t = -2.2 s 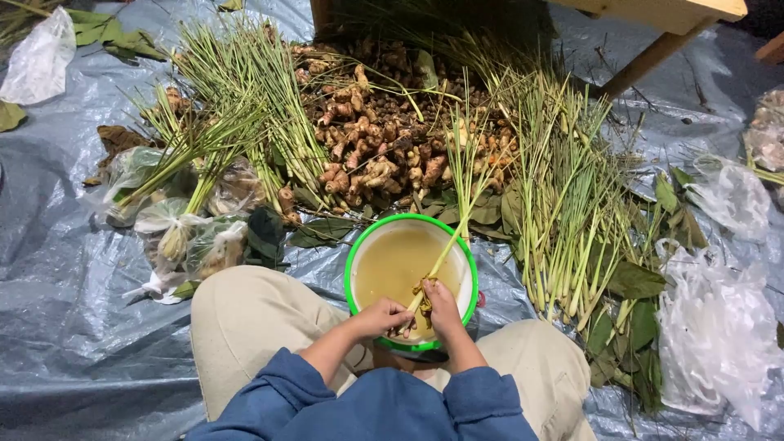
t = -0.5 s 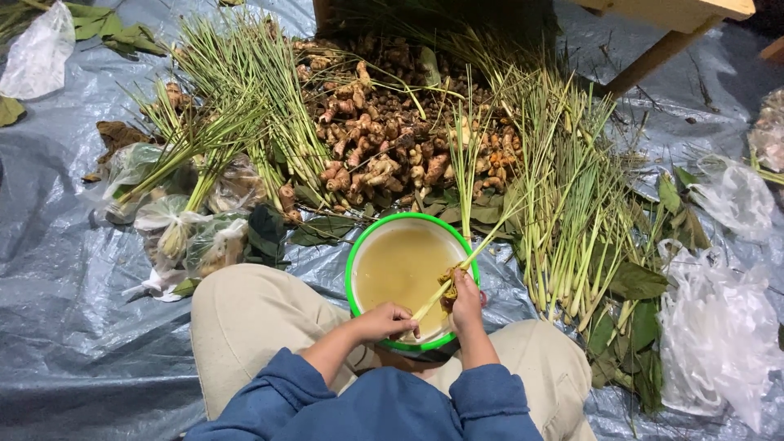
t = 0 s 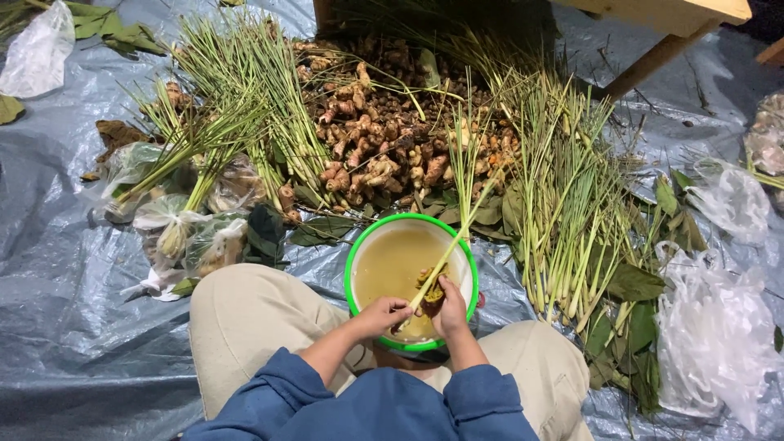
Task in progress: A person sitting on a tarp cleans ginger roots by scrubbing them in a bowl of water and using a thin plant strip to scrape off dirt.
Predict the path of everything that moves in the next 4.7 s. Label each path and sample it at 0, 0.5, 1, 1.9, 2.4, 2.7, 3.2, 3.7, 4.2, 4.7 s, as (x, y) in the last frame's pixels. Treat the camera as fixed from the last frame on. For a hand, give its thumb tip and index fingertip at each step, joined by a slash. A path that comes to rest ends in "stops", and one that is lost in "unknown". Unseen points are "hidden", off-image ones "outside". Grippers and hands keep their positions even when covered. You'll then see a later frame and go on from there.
lemongrass stalk: (450, 251) (434, 241) (438, 242) (449, 250) (456, 256) (458, 259) (453, 258) (441, 248) (431, 239) (440, 245)
yellow-brown scrubbing rag: (431, 289) (419, 302) (415, 306) (426, 300) (434, 297) (439, 295) (443, 284) (425, 289) (413, 305) (416, 302)
left hand: (411, 308)/(407, 320) (408, 301)/(404, 311) (406, 308)/(400, 313) (408, 318)/(403, 327) (410, 322)/(404, 331) (409, 325)/(405, 332) (411, 329)/(403, 335) (409, 319)/(401, 329) (403, 307)/(399, 317) (409, 313)/(401, 323)
right hand: (446, 273)/(433, 272) (417, 282)/(415, 290) (409, 289)/(409, 298) (429, 283)/(423, 287) (437, 279)/(430, 282) (445, 277)/(438, 278) (445, 271)/(459, 265) (428, 279)/(436, 266) (412, 288)/(409, 288) (420, 286)/(415, 286)

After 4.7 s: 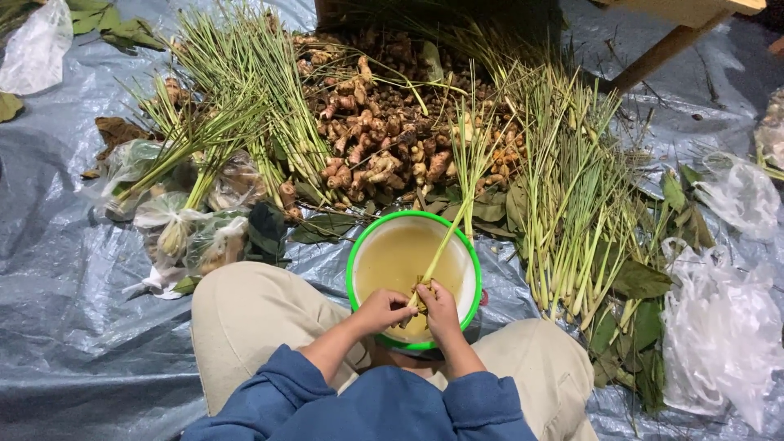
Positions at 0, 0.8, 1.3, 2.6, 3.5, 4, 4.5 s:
lemongrass stalk: (443, 244) (452, 250) (456, 254) (464, 265) (472, 272) (467, 271) (449, 255)
yellow-brown scrubbing rag: (419, 301) (432, 294) (437, 291) (452, 287) (464, 286) (461, 285) (434, 294)
left hand: (411, 312)/(404, 323) (411, 318)/(406, 327) (413, 322)/(407, 330) (413, 331)/(407, 339) (411, 336)/(407, 344) (413, 332)/(405, 343) (412, 318)/(409, 332)
right hand: (423, 285)/(418, 285) (433, 280)/(427, 281) (437, 278)/(433, 281) (453, 273)/(447, 276) (471, 272)/(464, 272) (475, 268)/(466, 265) (441, 277)/(432, 276)

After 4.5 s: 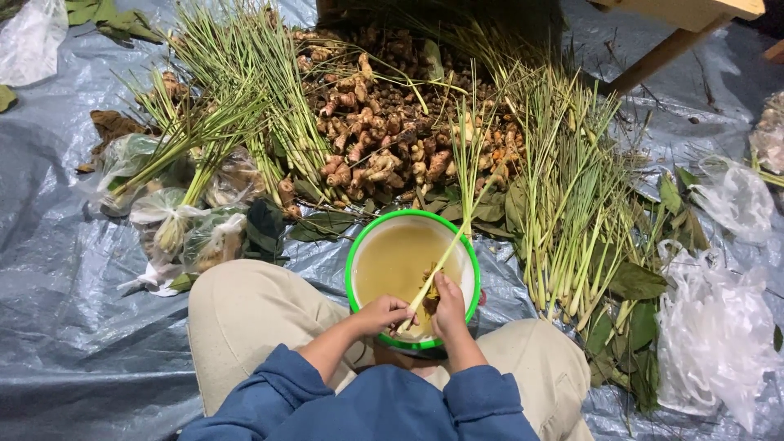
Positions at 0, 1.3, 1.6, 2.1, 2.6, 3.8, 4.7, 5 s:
lemongrass stalk: (448, 251) (439, 243) (444, 246) (448, 253) (450, 257) (460, 274) stops
yellow-brown scrubbing rag: (432, 290) (418, 304) (422, 302) (429, 298) (436, 296) (456, 289) (467, 287) (464, 283)
left hand: (411, 314)/(408, 328) (410, 310)/(405, 324) (409, 312)/(406, 325) (410, 315)/(404, 328) (411, 324)/(399, 334) (409, 337)/(409, 346) stops
right hand: (440, 274)/(431, 273) (417, 289)/(413, 292) (423, 285)/(418, 291) (429, 280)/(425, 283) (435, 277)/(430, 281) (461, 267)/(454, 275) (480, 265)/(469, 271) (481, 266)/(465, 267)

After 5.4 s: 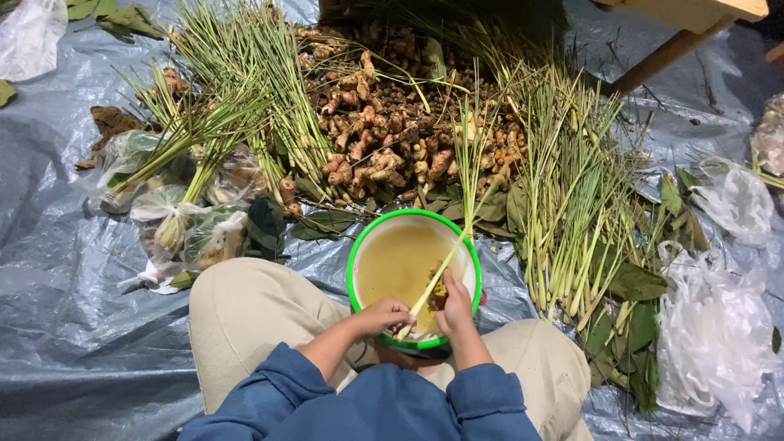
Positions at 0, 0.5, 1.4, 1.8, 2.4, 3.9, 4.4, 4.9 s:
lemongrass stalk: (446, 262) (437, 245) (438, 246) (444, 251) (452, 268) (427, 285) (426, 294) (425, 296)
yellow-brown scrubbing rag: (439, 289) (419, 303) (419, 303) (426, 301) (443, 295) (426, 302) (431, 302) (432, 301)
left hand: (409, 319)/(405, 332) (405, 302)/(405, 313) (413, 314)/(402, 324) (412, 320)/(402, 325) (412, 336)/(404, 337) (411, 312)/(408, 322) stops
right hand: (450, 269)/(437, 271) (420, 283)/(413, 289) (417, 289)/(414, 288) (422, 286)/(420, 290) (442, 276)/(437, 281) (424, 286)/(421, 290) (430, 282)/(426, 286) (433, 280)/(429, 286)

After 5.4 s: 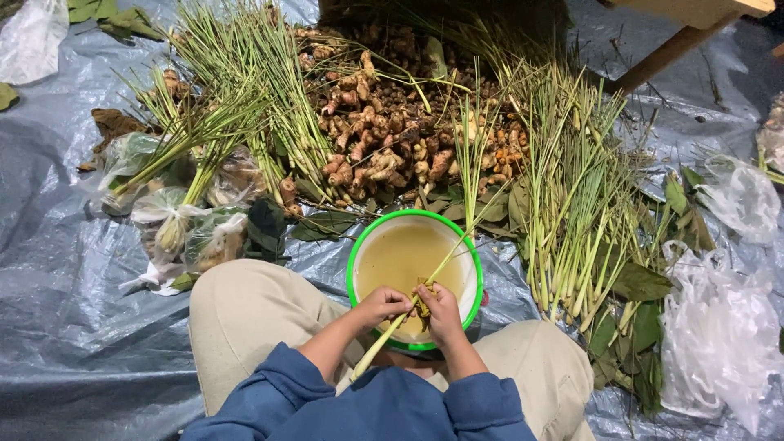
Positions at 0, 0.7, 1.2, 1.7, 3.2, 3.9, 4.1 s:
lemongrass stalk: (414, 304) (412, 306) (411, 310) (410, 314) (413, 320) stops
yellow-brown scrubbing rag: (421, 305) (430, 301) (434, 299) (440, 295) (457, 290) (466, 288) (468, 286)
left hand: (409, 307)/(409, 313) (411, 308)/(409, 314) (411, 314)/(407, 320) (413, 318)/(403, 322) (411, 324)/(402, 327) stops
right hand: (422, 285)/(420, 289) (428, 282)/(425, 287) (435, 280)/(430, 285) (443, 277)/(437, 282) (462, 270)/(455, 278) (472, 266)/(464, 273) (476, 265)/(465, 273)

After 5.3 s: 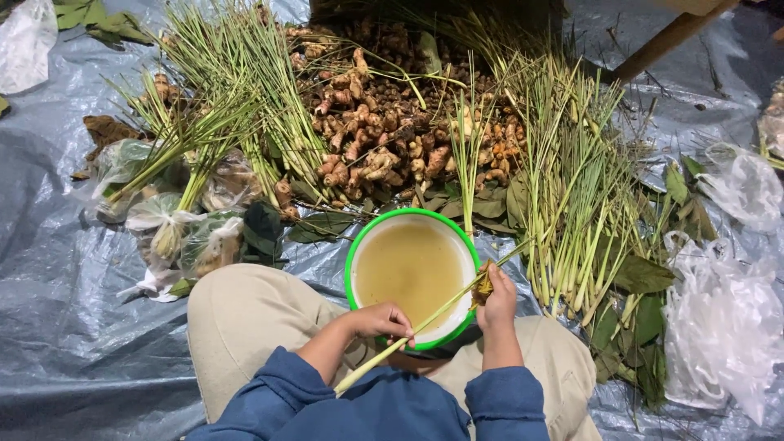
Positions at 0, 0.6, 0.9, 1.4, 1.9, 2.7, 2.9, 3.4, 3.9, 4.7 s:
lemongrass stalk: (415, 331) (417, 333) (416, 335) (417, 337) (417, 339) (419, 341) (418, 343) (421, 343) (406, 320) (406, 304)
yellow-brown scrubbing rag: (481, 285) (492, 285) (500, 285) (513, 285) (521, 287) (534, 291) (535, 291) (541, 291) (544, 285) (417, 299)
left hand: (411, 337)/(411, 344) (411, 339)/(410, 347) (411, 342)/(410, 349) (410, 344)/(409, 352) (409, 346)/(408, 354) (409, 349)/(408, 357) (408, 350)/(408, 357) (406, 350)/(409, 359) (407, 317)/(409, 327) (403, 298)/(406, 308)
right hand: (495, 265)/(484, 270) (507, 264)/(496, 269) (518, 265)/(507, 270) (529, 265)/(520, 268) (540, 266)/(527, 270) (558, 271)/(547, 273) (561, 273)/(550, 274) (566, 277)/(555, 275) (576, 277)/(556, 278) (416, 278)/(410, 292)

